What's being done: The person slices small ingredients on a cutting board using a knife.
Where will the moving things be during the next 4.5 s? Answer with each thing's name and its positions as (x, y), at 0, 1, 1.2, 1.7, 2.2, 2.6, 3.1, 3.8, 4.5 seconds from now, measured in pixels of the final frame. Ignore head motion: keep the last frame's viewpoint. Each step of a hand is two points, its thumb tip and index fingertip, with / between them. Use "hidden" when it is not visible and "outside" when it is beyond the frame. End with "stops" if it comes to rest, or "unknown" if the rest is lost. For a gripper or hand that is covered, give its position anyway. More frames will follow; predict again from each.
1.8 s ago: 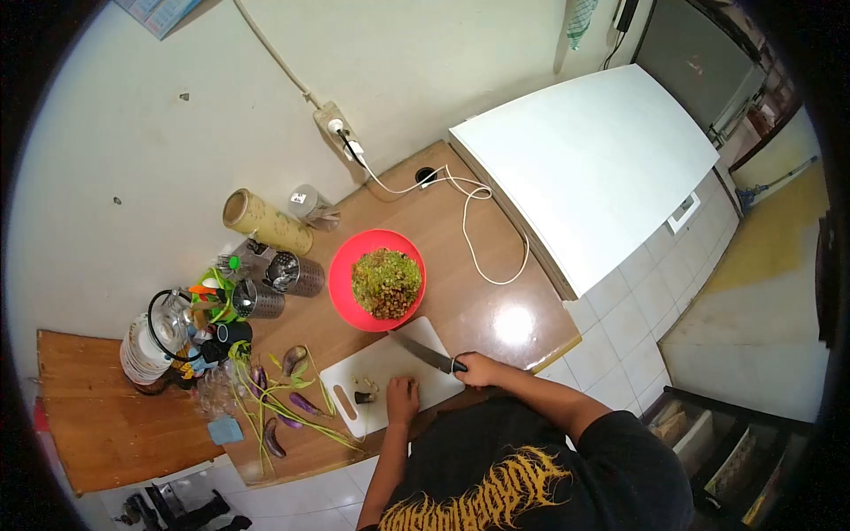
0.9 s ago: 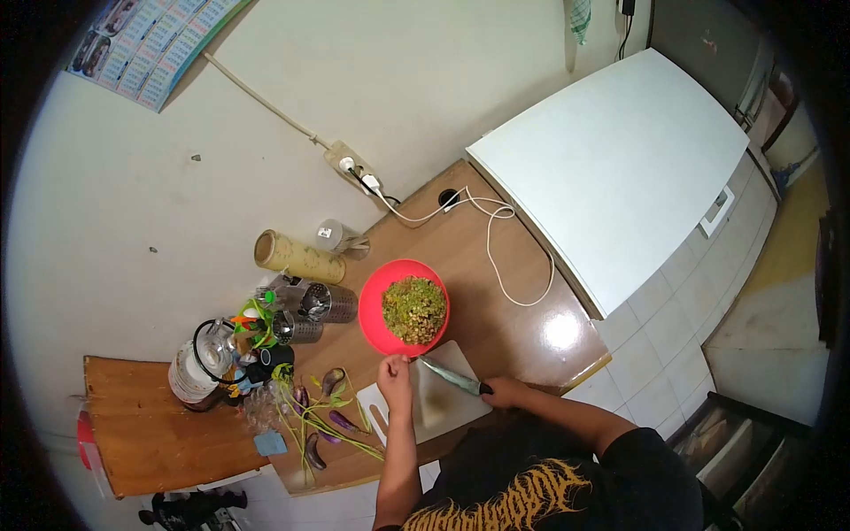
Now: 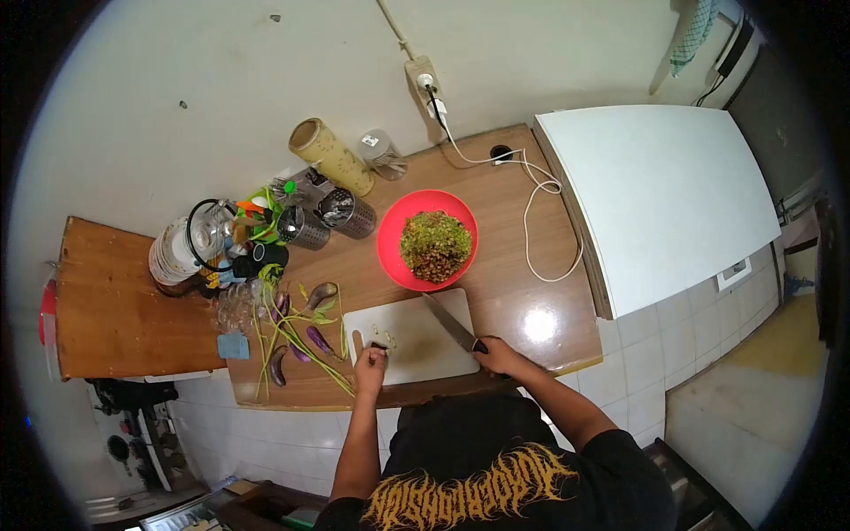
black-handled kitchen knife: (454, 327) (453, 342) (454, 339) (418, 292) (440, 285) (457, 290) (466, 295) (466, 307) (404, 356)
left hand: (384, 350)/(382, 352) (410, 281)/(408, 271) (410, 293)/(402, 281) (454, 312)/(449, 303) (430, 283)/(420, 273) (440, 285)/(421, 265) (452, 289)/(424, 255) (373, 329)/(368, 322) (378, 366)/(377, 352)
right hand: (474, 354)/(476, 352) (464, 371)/(468, 372) (477, 371)/(481, 357) (470, 325)/(466, 305) (474, 320)/(474, 302) (484, 323)/(485, 309) (492, 333)/(495, 318) (486, 344)/(492, 338) (424, 382)/(437, 375)

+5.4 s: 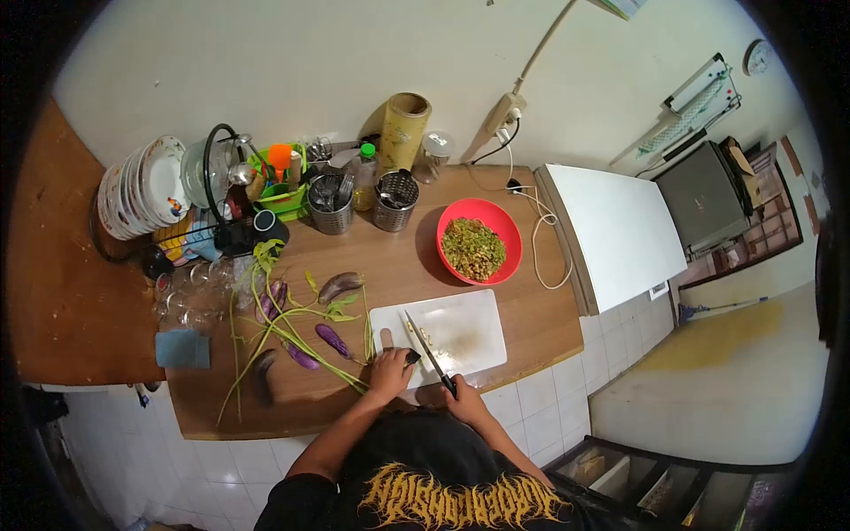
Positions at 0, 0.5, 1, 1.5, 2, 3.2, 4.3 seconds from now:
black-handled kitchen knife: (430, 353) (459, 358) (480, 351) (474, 347) (479, 341) (472, 344) (488, 320)
dark eggplant stem-end piece: (412, 357) (436, 366) (473, 349) (474, 349) (478, 348) (469, 351) hidden
left hand: (412, 367)/(408, 351) (436, 374)/(433, 361) (464, 359)/(466, 348) (464, 358)/(465, 350) (466, 357)/(467, 348) (464, 354)/(456, 351) (469, 324)/(474, 327)
right hand: (442, 388)/(452, 383) (461, 390)/(468, 393) (485, 379)/(490, 386) (477, 377)/(481, 384) (482, 373)/(483, 380) (483, 363)/(485, 365) (511, 343)/(504, 347)

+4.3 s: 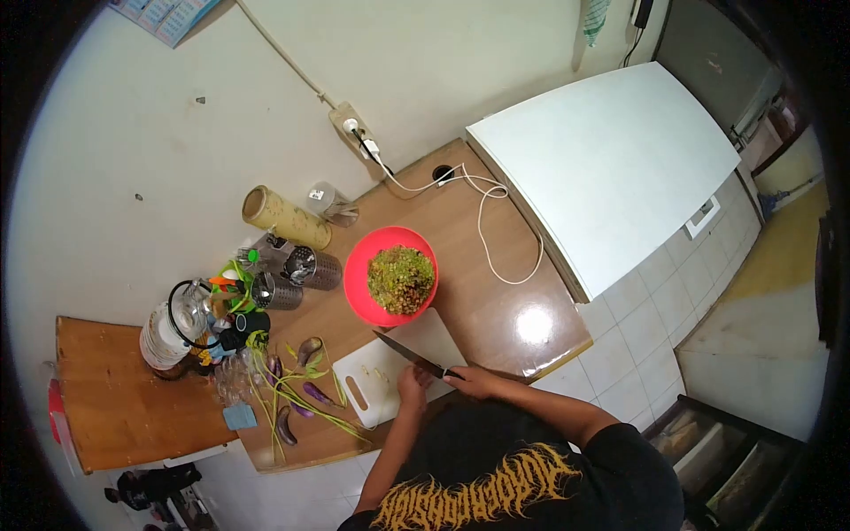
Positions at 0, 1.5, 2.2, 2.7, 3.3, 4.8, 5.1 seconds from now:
black-handled kitchen knife: (416, 358) (426, 392) (382, 399) (406, 389) (421, 383) (436, 366) (442, 365)
dark eggplant stem-end piece: hidden (416, 373) (322, 382) stops
small pale-fleshed eggplant chunk: hidden hidden hidden hidden (352, 395) (423, 370) (427, 370)
left hand: (408, 362)/(421, 361) (420, 376)/(416, 375) (316, 384)/(311, 381) (321, 402)/(318, 395) (357, 395)/(357, 390) (429, 374)/(418, 362) (433, 379)/(425, 367)
right hand: (446, 379)/(451, 379) (440, 420)/(449, 419) (393, 429)/(405, 430) (409, 420)/(419, 423) (430, 415)/(440, 416) (459, 391)/(465, 387) (465, 389)/(470, 385)

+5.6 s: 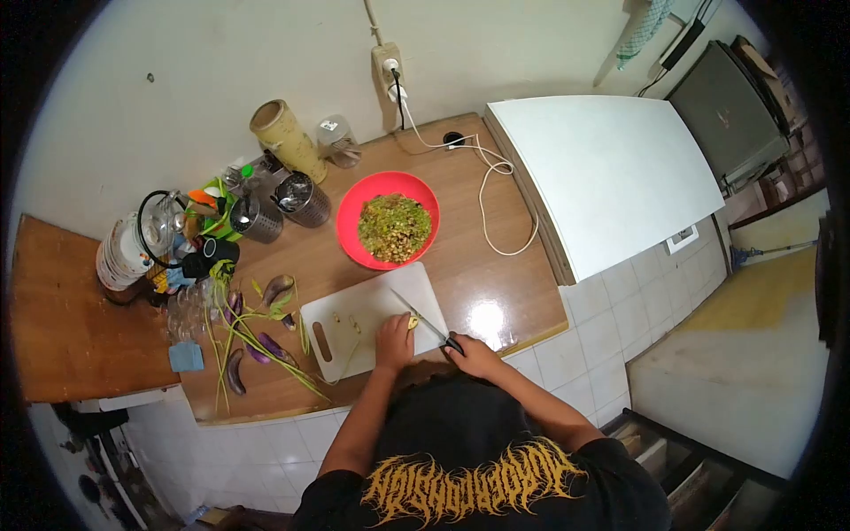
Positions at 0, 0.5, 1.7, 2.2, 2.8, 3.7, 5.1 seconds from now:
black-handled kitchen knife: (426, 323) (419, 324) (406, 321) (396, 315) (398, 319) (396, 318) (391, 317)
small pale-fleshed eggplant chunk: (412, 321) (405, 327) (406, 324) (404, 322) (404, 328) (403, 327) (396, 328)
left hand: (411, 330)/(408, 315) (410, 329)/(397, 322) (408, 332)/(402, 325) (409, 332)/(401, 326) (408, 334)/(401, 329) (408, 333)/(401, 328) (399, 335)/(393, 326)
right hand: (447, 349)/(451, 339) (444, 349)/(450, 345) (425, 347)/(436, 345) (421, 340)/(429, 335) (420, 348)/(431, 347) (420, 345)/(429, 341) (410, 345)/(421, 342)

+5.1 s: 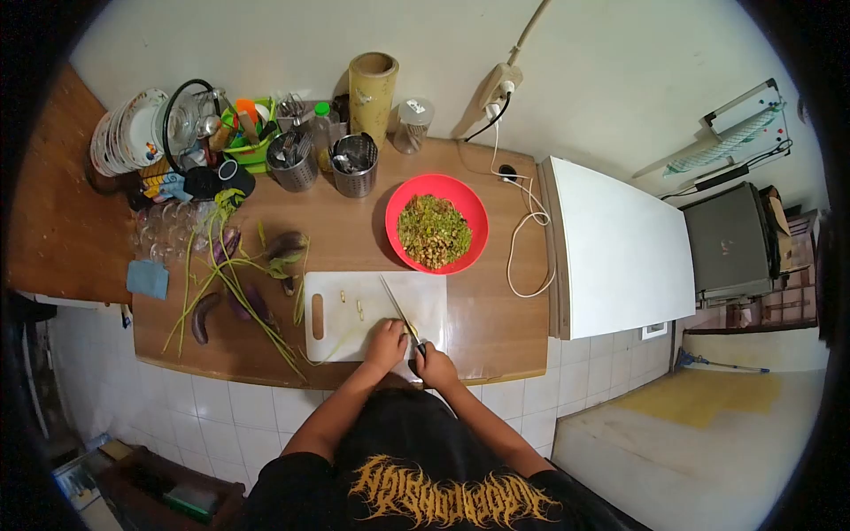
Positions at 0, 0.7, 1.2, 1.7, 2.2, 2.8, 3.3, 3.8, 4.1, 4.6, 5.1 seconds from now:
black-handled kitchen knife: (404, 317) (425, 317) (412, 326) (411, 323) (410, 326) (419, 329) (419, 326) (422, 325) (417, 323) stops
left hand: (406, 337)/(403, 326) (403, 337)/(398, 325) (406, 341)/(400, 322) (401, 332)/(398, 321) (384, 314)/(382, 310) (405, 341)/(405, 339) (405, 333)/(406, 330) stops
right hand: (415, 350)/(425, 350) (428, 350)/(436, 355) (415, 359)/(423, 362) (416, 357)/(422, 362) (413, 360)/(418, 360) (423, 362)/(433, 367) (424, 359)/(432, 366) (427, 359)/(435, 364) (418, 360)/(427, 364) stops

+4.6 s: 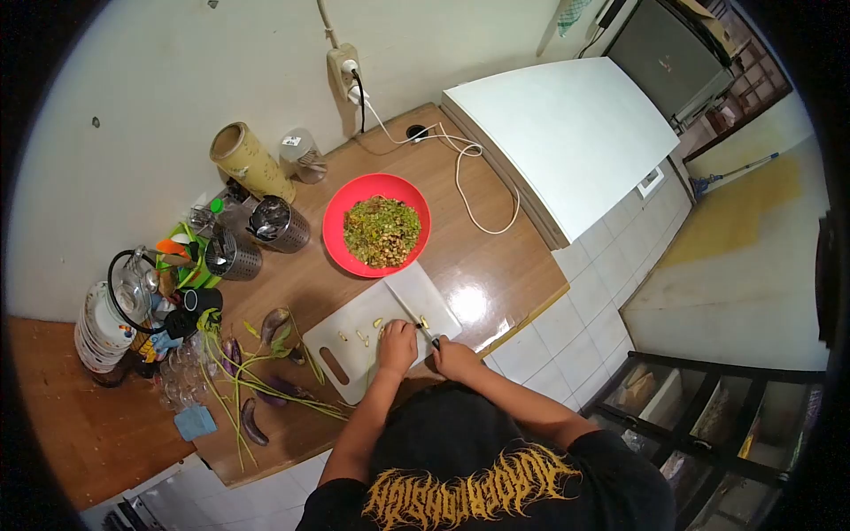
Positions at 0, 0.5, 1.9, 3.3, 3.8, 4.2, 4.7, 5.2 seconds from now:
black-handled kitchen knife: (413, 316) (411, 317) (405, 315) (401, 315) (401, 316) (396, 335) (396, 351) (418, 358)
left hand: (414, 332)/(412, 331) (415, 333)/(413, 331) (412, 335)/(412, 333) (412, 335)/(411, 334) (412, 336)/(411, 333) (422, 351)/(420, 346) (424, 346)/(421, 339) (414, 306)/(411, 304)
right hand: (433, 348)/(443, 346) (432, 349)/(442, 347) (427, 347)/(436, 344) (422, 344)/(431, 340) (420, 344)/(428, 340) (434, 357)/(440, 347) (441, 368)/(443, 357) (450, 375)/(447, 364)

